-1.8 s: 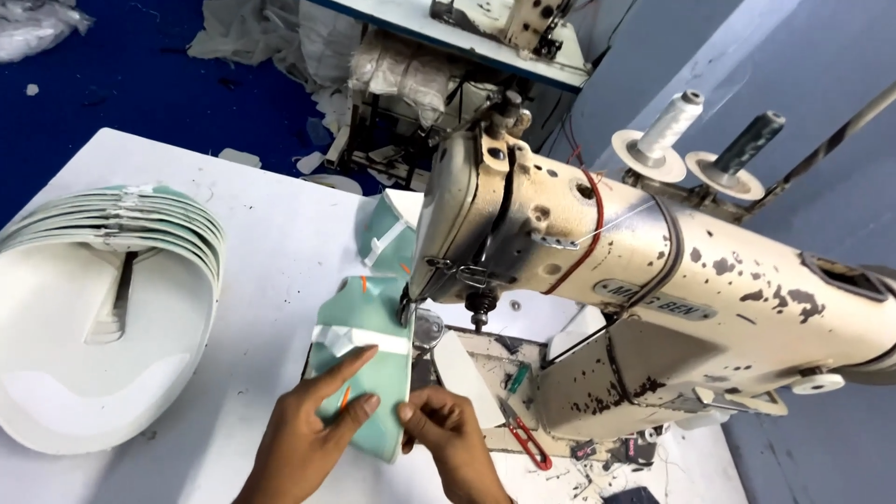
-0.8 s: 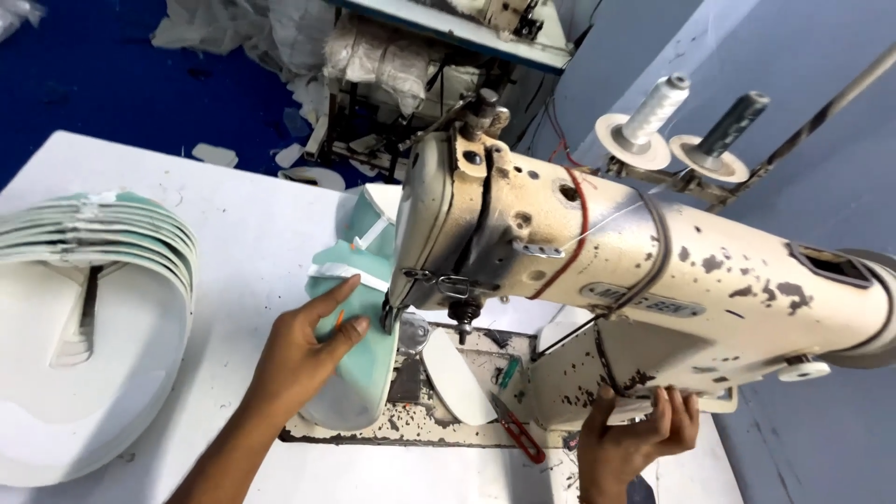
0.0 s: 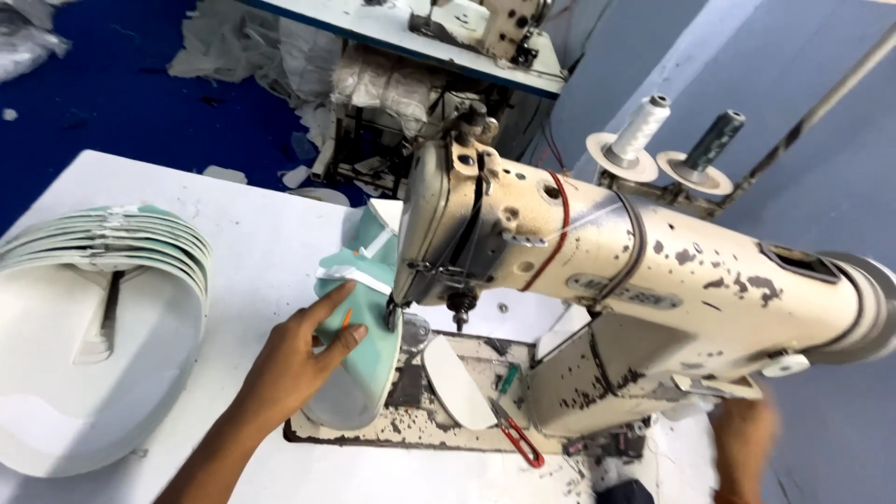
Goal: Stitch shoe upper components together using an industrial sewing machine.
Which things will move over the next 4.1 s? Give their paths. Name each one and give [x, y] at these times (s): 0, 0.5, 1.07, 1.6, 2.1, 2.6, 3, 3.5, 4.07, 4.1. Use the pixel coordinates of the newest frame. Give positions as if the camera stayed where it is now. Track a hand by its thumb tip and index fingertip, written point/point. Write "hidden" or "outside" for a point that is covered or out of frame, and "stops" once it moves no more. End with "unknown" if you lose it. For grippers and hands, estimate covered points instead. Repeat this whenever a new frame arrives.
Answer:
mint green shoe upper: [353, 336] [337, 204] [340, 290] stops
mint green shoe upper: [87, 364] [87, 364] [87, 364] [87, 364] [87, 364] [87, 364] [87, 364] [87, 364] [118, 338] [118, 339]
white curved lining piece: [456, 384] [456, 384] [453, 359] [444, 368] [524, 346] [443, 444] [417, 420] [419, 469] [399, 414] [398, 416]
sewing machine handwheel: [857, 308] [856, 301] [855, 290] [855, 290] [855, 290] [855, 290] hidden hidden hidden hidden
left hand: [367, 326]/[351, 278] [354, 280]/[323, 233] [303, 364]/[291, 347] [359, 442]/[364, 427] [449, 406]/[448, 382] [418, 413]/[420, 368] [388, 440]/[383, 445] [366, 444]/[363, 437] [114, 376]/[17, 390] [115, 375]/[15, 389]

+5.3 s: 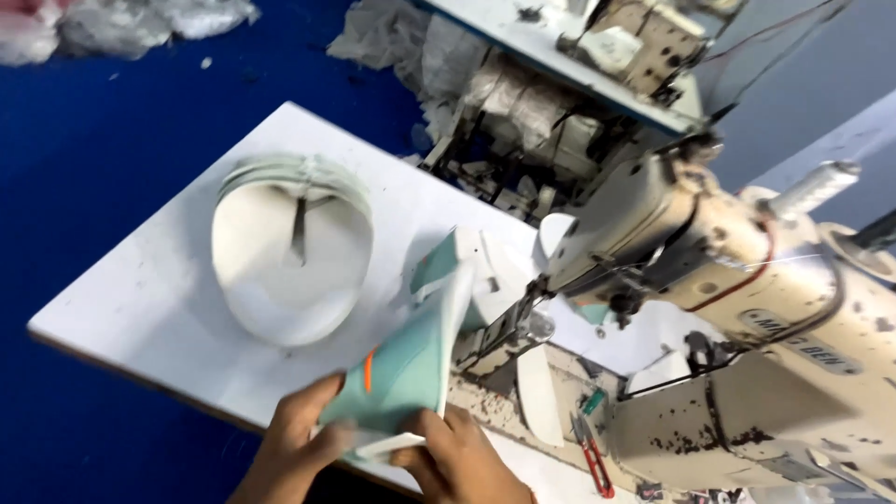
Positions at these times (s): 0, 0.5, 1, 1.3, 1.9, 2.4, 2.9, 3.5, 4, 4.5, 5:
mint green shoe upper: [469, 273] [469, 273] [469, 273] [469, 273] [469, 273] [469, 273] [469, 273] [500, 233] [556, 196] [556, 196] hidden
mint green shoe upper: [399, 375] [424, 416] [415, 409] [439, 392] [476, 349] [474, 349] [474, 351] [472, 345] [465, 335] [463, 332] [464, 340]
left hand: [344, 400]/[380, 390] [417, 406]/[409, 395] [403, 418]/[401, 397] [440, 383]/[438, 364] [497, 320]/[486, 324] [497, 319]/[491, 327] [501, 318]/[498, 319] [499, 308]/[498, 310] [493, 303]/[493, 305] [497, 277]/[485, 294] [473, 381]/[479, 321]
right hand: [403, 457]/[414, 429] [468, 415]/[444, 396] [418, 465]/[438, 428] [452, 425]/[452, 412] [502, 352]/[487, 353] [531, 383]/[524, 373] [760, 454]/[782, 470] [503, 292]/[510, 271] [526, 352]/[511, 365] [483, 375]/[478, 376] [490, 393]/[482, 398]

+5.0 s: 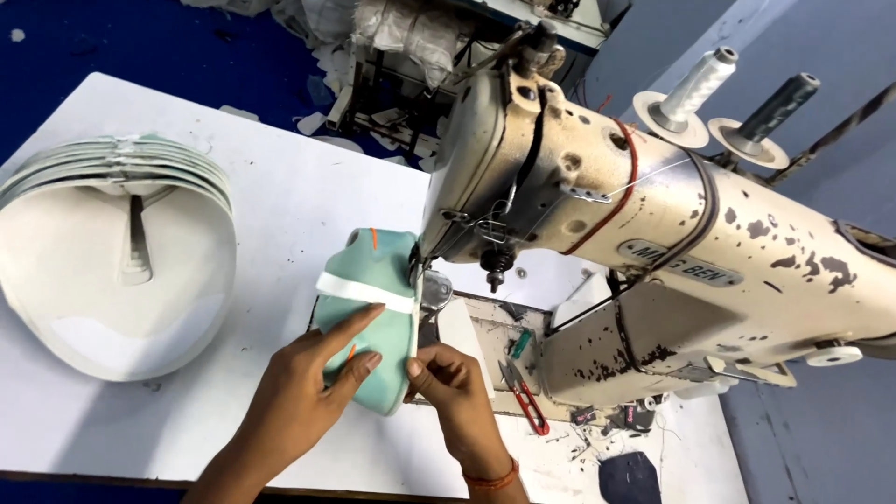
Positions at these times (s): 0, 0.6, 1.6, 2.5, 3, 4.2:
mint green shoe upper: [367, 319] [374, 293] [375, 283] [367, 198] [373, 267] [373, 267]
white curved lining piece: [462, 336] [462, 336] [462, 336] [462, 336] [462, 336] [509, 357]
left hand: [380, 361]/[376, 296] [390, 324]/[385, 281] [391, 287]/[385, 253] [381, 256]/[356, 195] [341, 329]/[327, 306] [340, 420]/[341, 407]
right hand: [409, 364]/[404, 370] [416, 330]/[401, 341] [893, 335]/outside unknown

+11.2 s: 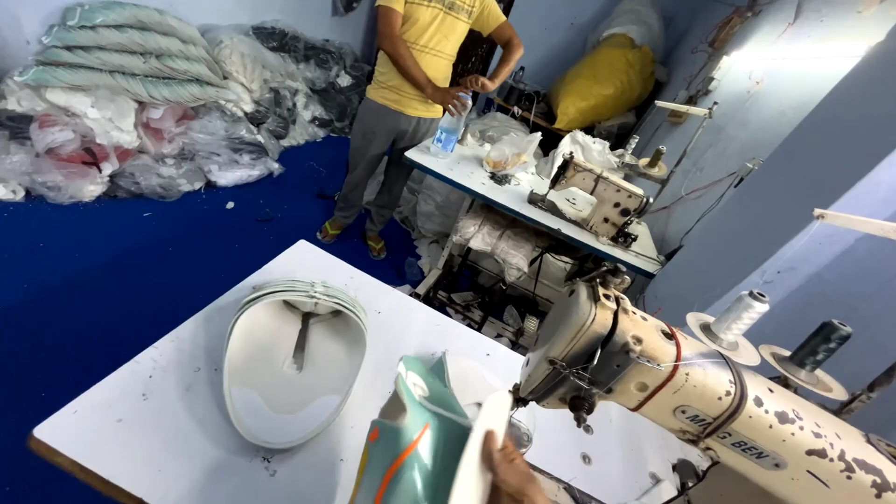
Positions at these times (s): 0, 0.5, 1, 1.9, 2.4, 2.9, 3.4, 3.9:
mint green shoe upper: [469, 381] [469, 381] [469, 381] [469, 381] [469, 381] [469, 381] [512, 428] [538, 456]
mint green shoe upper: hidden hidden [345, 502] outside [433, 479] [438, 465] [438, 477] [460, 452]

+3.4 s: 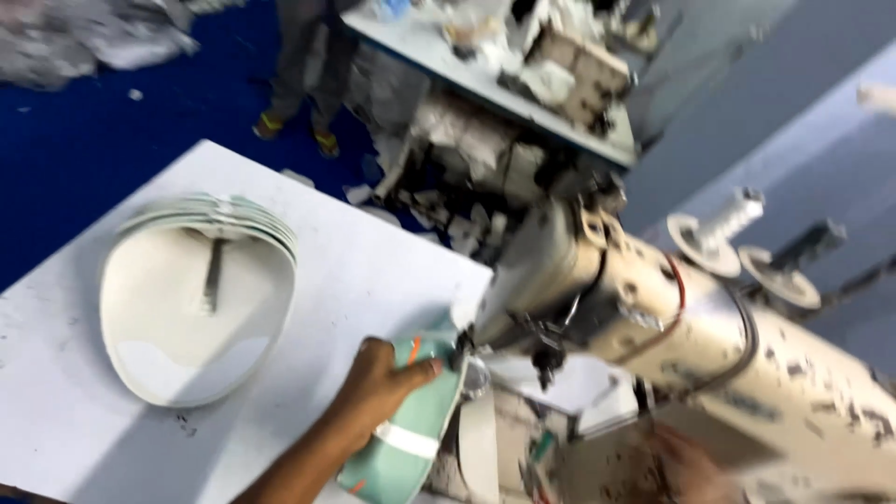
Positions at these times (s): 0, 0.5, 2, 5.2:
mint green shoe upper: [478, 379] [515, 384] [441, 274] [441, 274]
mint green shoe upper: [406, 417] [430, 389] [426, 387] [435, 381]
left hand: [435, 359]/[393, 372] [449, 359]/[442, 373] [444, 352]/[443, 351] [447, 350]/[453, 352]
right hand: [620, 455]/[621, 411] [496, 409]/[504, 388] unknown

